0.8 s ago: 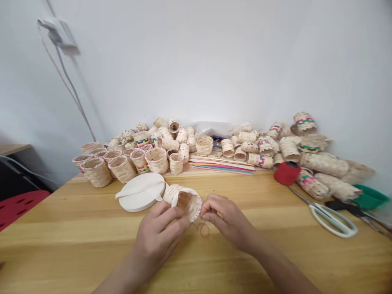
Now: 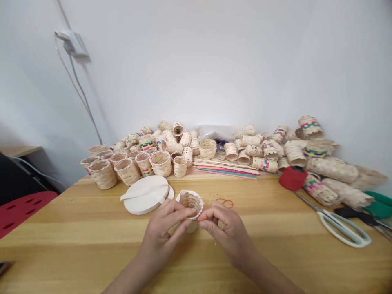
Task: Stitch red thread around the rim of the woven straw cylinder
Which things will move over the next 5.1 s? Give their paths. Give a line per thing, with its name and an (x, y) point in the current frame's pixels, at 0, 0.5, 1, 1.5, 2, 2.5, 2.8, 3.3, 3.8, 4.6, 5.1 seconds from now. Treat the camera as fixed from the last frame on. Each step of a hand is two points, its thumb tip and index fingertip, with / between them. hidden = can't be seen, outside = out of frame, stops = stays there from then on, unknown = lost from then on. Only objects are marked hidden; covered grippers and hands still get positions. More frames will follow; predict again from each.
woven straw cylinder with white rim: (190, 210) (188, 213) (183, 211) (178, 206) (191, 230) (198, 232) (199, 231) (192, 209) (195, 213) (204, 233) (192, 239)
red thread: (224, 203) (203, 208) (224, 204) (220, 213) (224, 220) (204, 215) (204, 218) (209, 218) (210, 226) (206, 235) (203, 240)
left hand: (189, 220)/(197, 213) (184, 212)/(190, 213) (179, 206)/(184, 209) (179, 208)/(184, 208) (188, 214)/(190, 217) (193, 220)/(195, 222) (197, 223)/(199, 226) (190, 228)/(200, 229) (194, 234)/(200, 236) (201, 248)/(204, 262) (196, 235)/(199, 242)
right hand: (200, 220)/(200, 226) (209, 209)/(201, 206) (206, 206)/(201, 214) (190, 241)/(190, 253) (221, 207)/(217, 213) (210, 213)/(202, 217) (210, 215)/(203, 218) (218, 215)/(210, 220) (220, 217)/(209, 227) (213, 233)/(212, 249) (198, 229)/(200, 242)

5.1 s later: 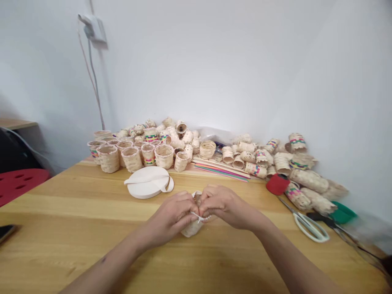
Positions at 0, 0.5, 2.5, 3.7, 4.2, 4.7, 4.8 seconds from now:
woven straw cylinder with white rim: (194, 217) (191, 214) (173, 178) (161, 173) (160, 173) (195, 215) (199, 215)
red thread: (203, 219) (205, 212) (229, 209) hidden hidden (247, 202) (232, 214)
left hand: (198, 214)/(199, 221) (195, 208)/(195, 214) (174, 183)/(176, 185) (160, 174)/(163, 166) (162, 175)/(163, 169) (198, 208)/(197, 210) (200, 211)/(202, 213)
right hand: (200, 210)/(200, 220) (201, 201)/(200, 200) (185, 192)/(185, 190) unknown

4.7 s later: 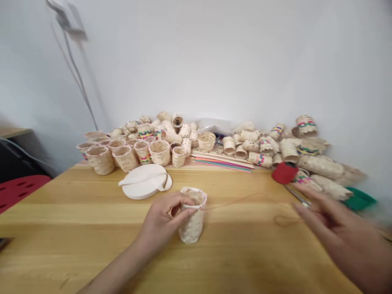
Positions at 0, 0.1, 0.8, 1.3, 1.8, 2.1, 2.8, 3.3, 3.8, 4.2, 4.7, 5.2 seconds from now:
woven straw cylinder with white rim: (192, 216) (197, 216) (200, 216) (193, 197) (195, 200) (195, 201) (202, 212) (193, 220) (187, 231) stops
red thread: (251, 196) (233, 212) (254, 194) (256, 193) (255, 194) (256, 194) (254, 194) (207, 227) (203, 228) (205, 229) stops
left hand: (195, 208)/(195, 210) (197, 211)/(199, 213) (199, 216)/(203, 218) (195, 214)/(201, 217) (197, 217)/(202, 220) (196, 219)/(201, 222) (199, 226)/(205, 231) (195, 222)/(200, 230) (194, 220)/(193, 228) stops
right hand: (294, 205)/(290, 187) (255, 213)/(246, 202) (215, 209)/(206, 199) (222, 206)/(211, 212) (221, 205)/(210, 215) (219, 205)/(212, 215) (215, 214)/(211, 225) (205, 214)/(204, 225) (198, 217)/(199, 226) (200, 212)/(200, 223) (199, 214)/(199, 224) (195, 219)/(199, 230)

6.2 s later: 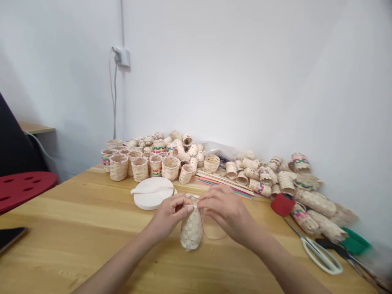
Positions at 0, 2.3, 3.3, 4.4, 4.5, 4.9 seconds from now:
woven straw cylinder with white rim: (192, 224) (176, 186) (189, 204) (201, 212) stops
red thread: (211, 237) (205, 209) (249, 211) stops
left hand: (195, 207)/(192, 215) (177, 192)/(180, 192) (188, 203)/(191, 204) (200, 219)/(204, 223) (200, 220)/(204, 225) (199, 221)/(206, 227)
right hand: (204, 206)/(198, 207) (225, 218)/(222, 212) (288, 224)/(286, 204) (221, 213)/(212, 214) (220, 213)/(212, 214) (217, 216)/(212, 223)

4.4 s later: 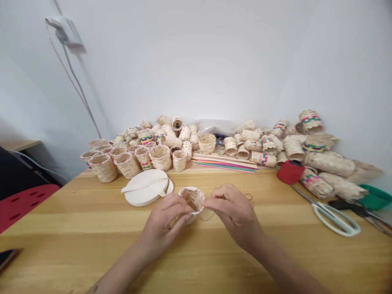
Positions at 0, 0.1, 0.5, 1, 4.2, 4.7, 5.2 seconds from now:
woven straw cylinder with white rim: (192, 203) (192, 203) (191, 201) (192, 204) (160, 184) (153, 182) (179, 200)
red thread: (248, 198) (249, 198) (248, 198) (248, 198) (197, 197) (225, 200) (239, 206)
left hand: (190, 212)/(196, 215) (191, 213)/(196, 217) (189, 216)/(198, 220) (188, 217)/(198, 221) (161, 190)/(166, 191) (156, 184)/(160, 185) (176, 198)/(180, 201)
right hand: (213, 202)/(202, 206) (212, 203)/(203, 205) (209, 206)/(205, 214) (208, 207)/(204, 217) (197, 203)/(194, 190) (249, 218)/(251, 225) (284, 223)/(280, 201)

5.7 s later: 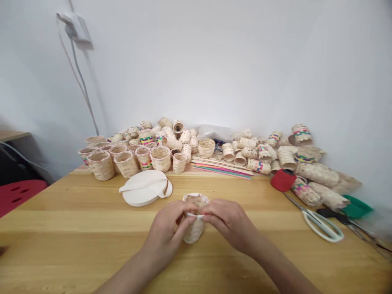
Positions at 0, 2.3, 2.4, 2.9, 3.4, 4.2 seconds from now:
woven straw cylinder with white rim: (195, 219) (198, 207) (199, 212) (199, 217) (201, 217) (201, 225)
red thread: hidden (239, 219) (224, 225) (253, 197) (255, 196) (258, 202)
left hand: (192, 217)/(198, 213) (194, 220)/(198, 222) (196, 227)/(200, 231) (197, 234)/(199, 241) (197, 235)/(199, 239) (199, 233)/(203, 240)
right hand: (203, 216)/(203, 220) (282, 203)/(273, 208) (238, 212)/(230, 219) (219, 221)/(209, 232) (220, 219)/(210, 231) (214, 215)/(210, 231)

